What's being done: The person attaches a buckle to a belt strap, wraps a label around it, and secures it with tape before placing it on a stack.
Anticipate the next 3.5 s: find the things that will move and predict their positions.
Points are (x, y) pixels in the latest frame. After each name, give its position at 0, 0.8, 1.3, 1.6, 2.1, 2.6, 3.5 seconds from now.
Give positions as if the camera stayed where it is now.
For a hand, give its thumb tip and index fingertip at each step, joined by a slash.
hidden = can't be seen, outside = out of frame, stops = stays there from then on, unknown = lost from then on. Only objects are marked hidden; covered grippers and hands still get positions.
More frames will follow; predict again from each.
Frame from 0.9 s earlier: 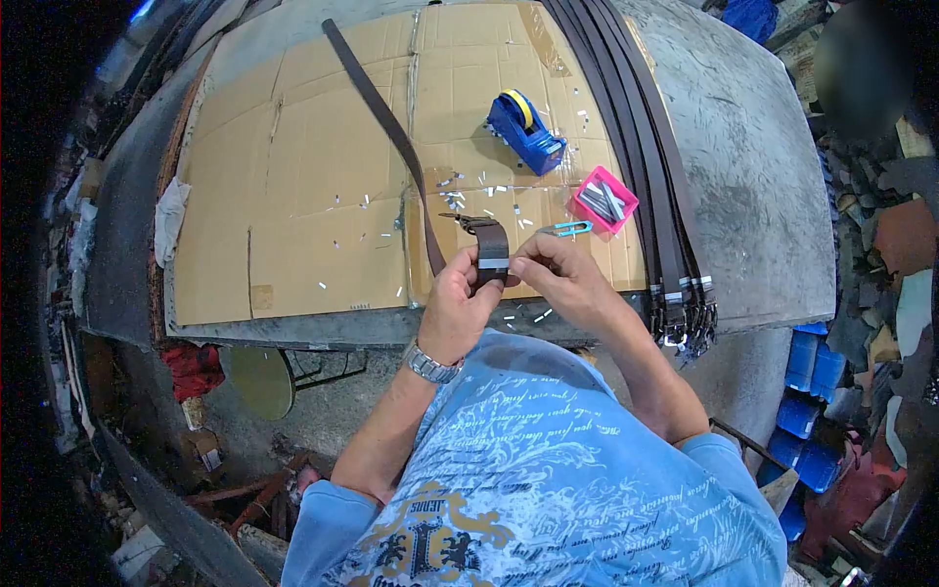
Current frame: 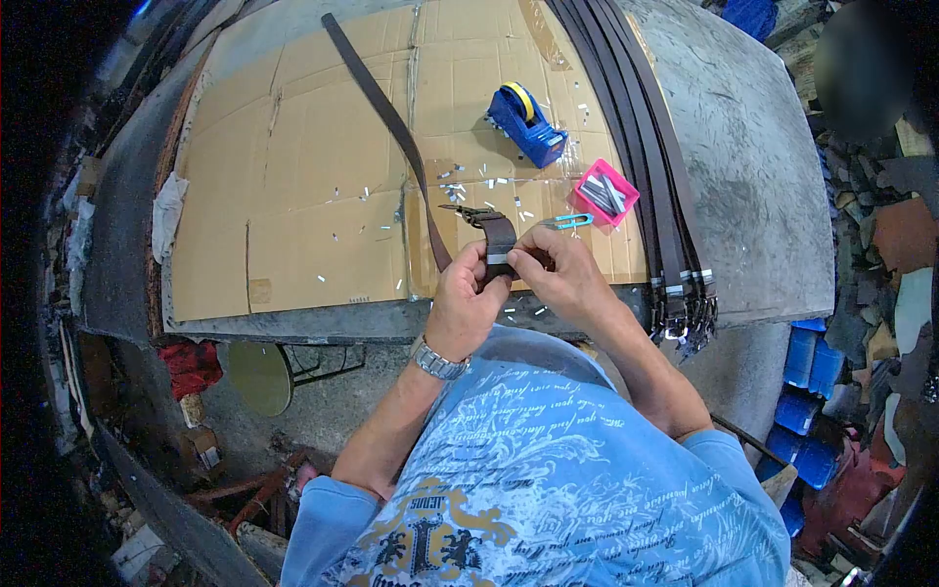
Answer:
dark brown leather belt with buckle: (424, 195) (427, 198) (431, 193) (428, 193) (432, 187) (404, 159) (314, 179)
left hand: (507, 276)/(508, 248) (495, 257)/(505, 255) (488, 252)/(505, 258) (477, 248)/(502, 255) (515, 283)/(522, 287) (425, 203)/(451, 201) (310, 184)/(344, 186)
right hand: (515, 258)/(522, 259) (519, 261)/(526, 265) (513, 259)/(526, 250) (532, 257)/(526, 257) (522, 271)/(512, 274) (460, 265)/(470, 243) (350, 245)/(368, 245)

